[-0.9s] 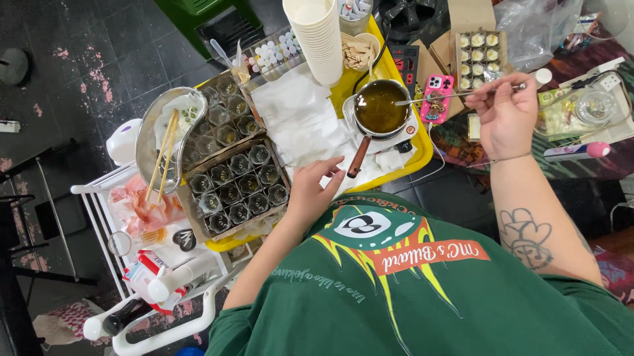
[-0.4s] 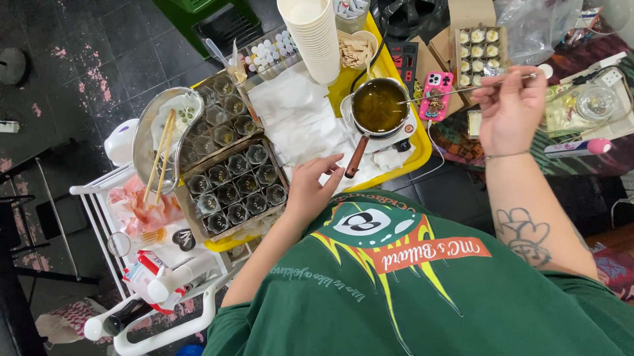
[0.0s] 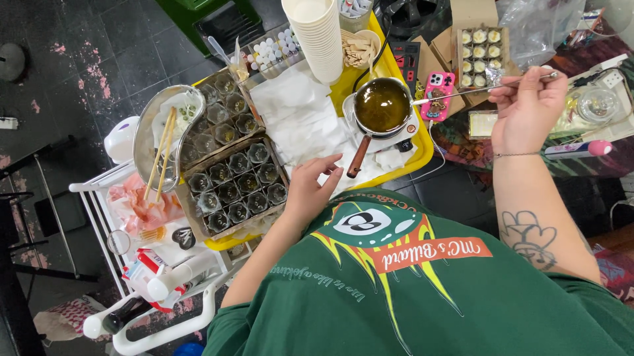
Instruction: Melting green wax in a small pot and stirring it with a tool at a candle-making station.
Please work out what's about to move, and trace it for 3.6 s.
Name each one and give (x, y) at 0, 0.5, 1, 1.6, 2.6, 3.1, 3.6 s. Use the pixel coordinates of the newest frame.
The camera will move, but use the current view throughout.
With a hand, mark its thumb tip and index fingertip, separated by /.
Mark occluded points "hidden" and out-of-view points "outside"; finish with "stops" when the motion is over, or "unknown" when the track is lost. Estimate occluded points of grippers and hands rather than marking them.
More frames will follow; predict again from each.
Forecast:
long metal stirring spoon: (484, 89) (494, 88) (477, 85) (501, 86) (324, 144) (314, 147) (318, 152)
left hand: (341, 173)/(341, 158) (342, 173)/(343, 158) (343, 175)/(344, 160) (340, 175)/(341, 160) (319, 175)/(313, 148) (295, 168)/(295, 150) (216, 149)/(212, 144)
right hand: (534, 72)/(533, 75) (546, 69)/(542, 73) (531, 67)/(531, 70) (557, 95)/(555, 95) (338, 188)/(317, 175) (332, 181)/(317, 172) (347, 177)/(328, 168)

